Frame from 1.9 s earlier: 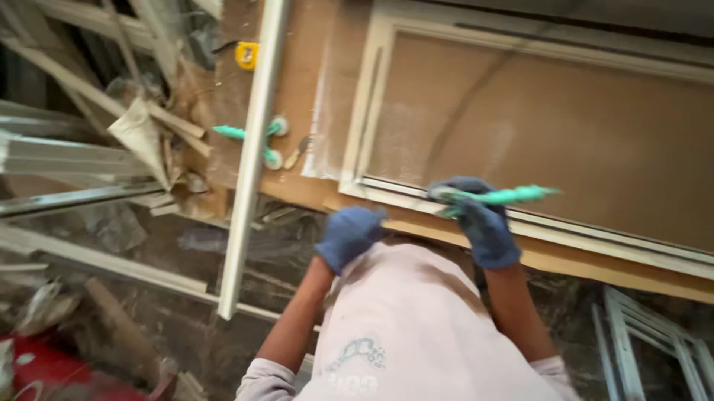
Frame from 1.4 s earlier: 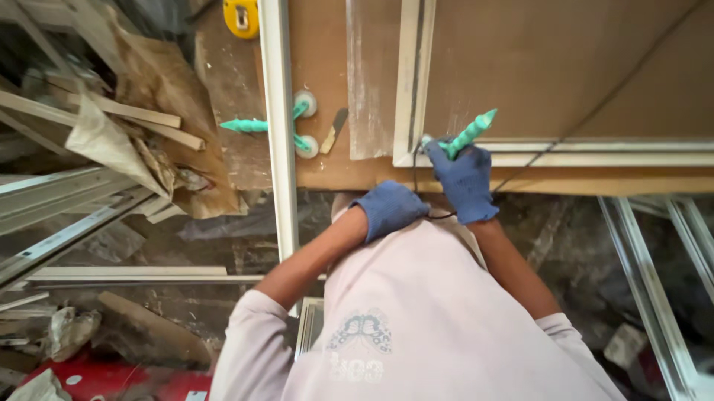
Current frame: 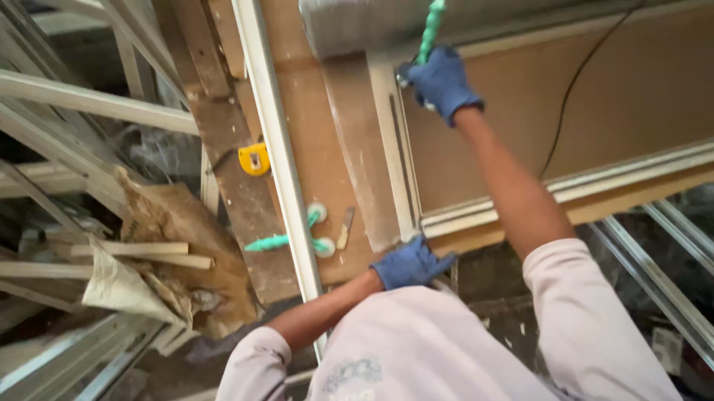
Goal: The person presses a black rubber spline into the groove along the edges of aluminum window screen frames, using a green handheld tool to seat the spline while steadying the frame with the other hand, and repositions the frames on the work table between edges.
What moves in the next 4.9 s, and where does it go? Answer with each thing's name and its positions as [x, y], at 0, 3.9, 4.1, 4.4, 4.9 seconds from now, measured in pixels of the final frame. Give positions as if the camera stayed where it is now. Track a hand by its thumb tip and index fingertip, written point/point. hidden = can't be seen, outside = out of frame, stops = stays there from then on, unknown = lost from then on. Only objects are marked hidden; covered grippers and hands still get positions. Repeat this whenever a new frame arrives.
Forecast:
green spline roller: [427, 42] [445, 153] [442, 150] [438, 143] [430, 125]
black rubber spline: [569, 89] [532, 117] [498, 113] [546, 112] [516, 95]
left hand: [432, 265]/[450, 252] [438, 89]/[435, 86] [435, 81]/[431, 75] [429, 78]/[427, 68] [419, 64]/[425, 40]
right hand: [394, 62]/[410, 74] [418, 152]/[422, 161] [414, 145]/[419, 154] [409, 136]/[415, 145] [405, 123]/[412, 134]

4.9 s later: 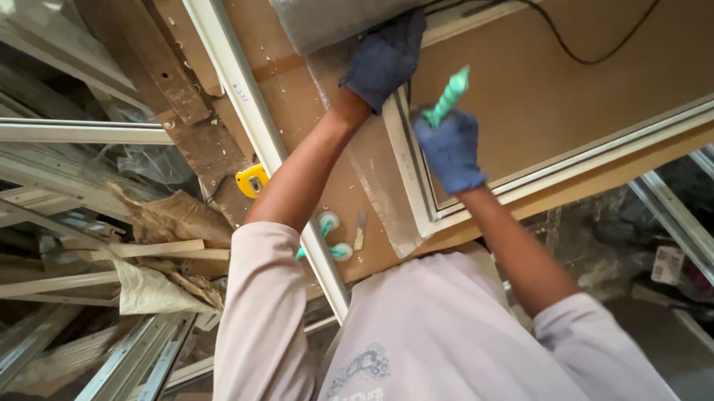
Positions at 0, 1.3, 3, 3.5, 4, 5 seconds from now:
green spline roller: [444, 102] [447, 67] [466, 233] [421, 232] [368, 203] [368, 203]
small knife: [360, 229] [360, 229] [360, 229] [380, 232] [399, 235] outside
black rubber spline: [563, 47] [553, 74] [510, 26] stops
left hand: [425, 19]/outside [434, 42]/[437, 32] [465, 120]/[472, 105] [413, 262]/[404, 259] [451, 265]/[447, 260] outside
right hand: [410, 104]/[420, 116] [419, 77]/[435, 98] [460, 297]/[464, 294] [490, 325]/[475, 311] [497, 323]/[479, 302] outside

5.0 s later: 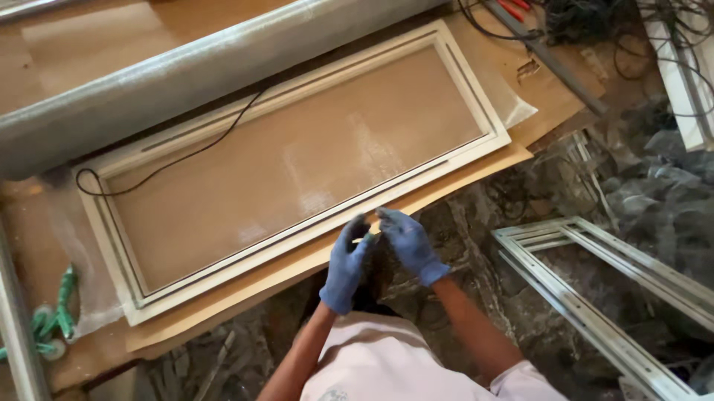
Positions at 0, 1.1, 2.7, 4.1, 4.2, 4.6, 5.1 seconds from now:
roll of gray screen mesh: [206, 76] [304, 37] [346, 26] [282, 30] [271, 33] [284, 34] [273, 34]
left hand: [371, 240]/[364, 220] [418, 183]/[407, 164] [401, 183]/[405, 184] [282, 221]/[294, 223] [294, 217]/[303, 218] [343, 199]/[349, 207] [345, 195]/[354, 202]
right hand: [388, 226]/[380, 213] outside [417, 4]/outside [246, 69]/[206, 20] [222, 80]/[169, 24] [221, 82]/[172, 29] [217, 104]/[183, 69]

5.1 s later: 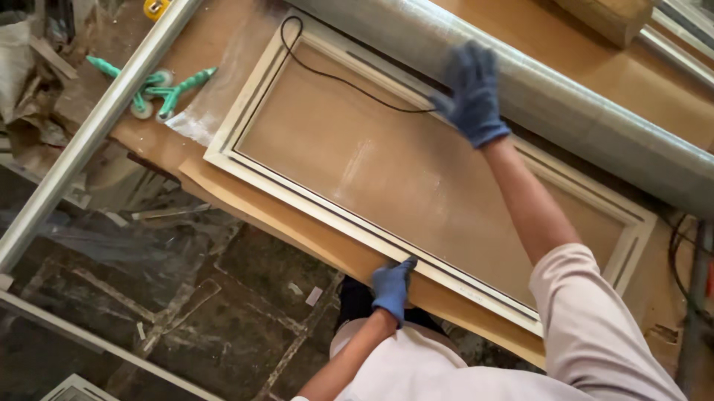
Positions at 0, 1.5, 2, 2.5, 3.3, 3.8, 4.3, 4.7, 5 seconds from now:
small knife: hidden hidden [443, 266] hidden hidden hidden hidden [371, 50] [330, 19]
black rubber spline: [346, 84] hidden hidden [417, 130] [406, 113] stops
roll of gray screen mesh: [513, 89] [498, 98] [498, 98] [498, 98] [454, 73] [440, 47] [418, 9] outside outside
left hand: [413, 257]/[412, 269] [335, 248]/[343, 225] [451, 227]/[468, 231] [288, 3]/outside outside unknown
right hand: [423, 100]/[437, 54] [660, 332]/[671, 316] unknown

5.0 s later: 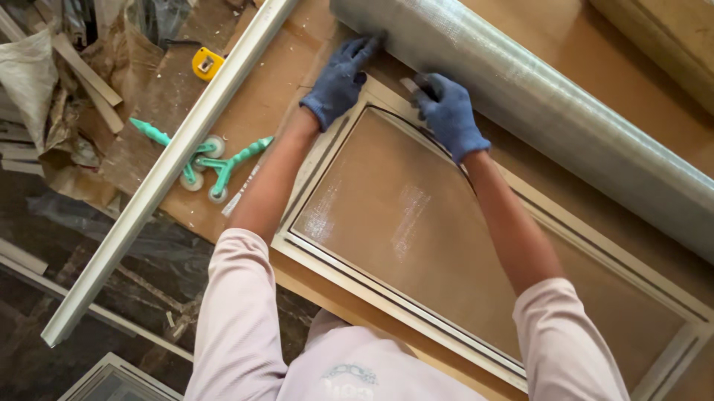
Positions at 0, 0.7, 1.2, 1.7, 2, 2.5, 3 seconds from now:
small knife: [411, 87] [376, 71] hidden hidden hidden hidden hidden
left hand: [364, 72]/[389, 25] [361, 71]/[384, 21] [358, 75]/[386, 25] [356, 79]/[386, 24] [354, 79]/[386, 24] [384, 68]/[374, 24] [383, 71]/[360, 22]
right hand: [407, 86]/[406, 81] [359, 61]/[361, 52] [364, 64]/[367, 66] [364, 71]/[370, 73] [381, 84]/[387, 87] [379, 78]/[389, 83] [405, 107]/[415, 115]

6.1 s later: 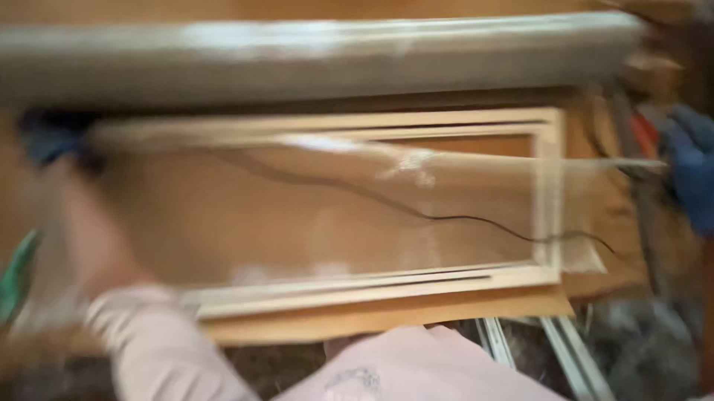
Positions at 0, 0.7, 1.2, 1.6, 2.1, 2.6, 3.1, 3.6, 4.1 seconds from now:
small knife: [645, 166] [252, 351] [261, 399] [227, 391] [208, 355] [187, 258] hidden hidden hidden
left hand: [81, 108]/[31, 92] [226, 291]/[234, 272] [260, 309]/[273, 291] [233, 331]/[238, 311] [177, 289]/[202, 276] [156, 261]/[168, 237] [142, 155]/[105, 136] [176, 132]/[130, 88] [181, 117]/[147, 83]
right hand: [677, 121]/[675, 112] [265, 346]/[231, 294] [278, 393]/[244, 319] [253, 386]/[214, 327] [217, 361]/[185, 303] [194, 290]/[179, 263] [98, 124]/[96, 114] [21, 106]/[34, 97] [59, 99]/[77, 97]

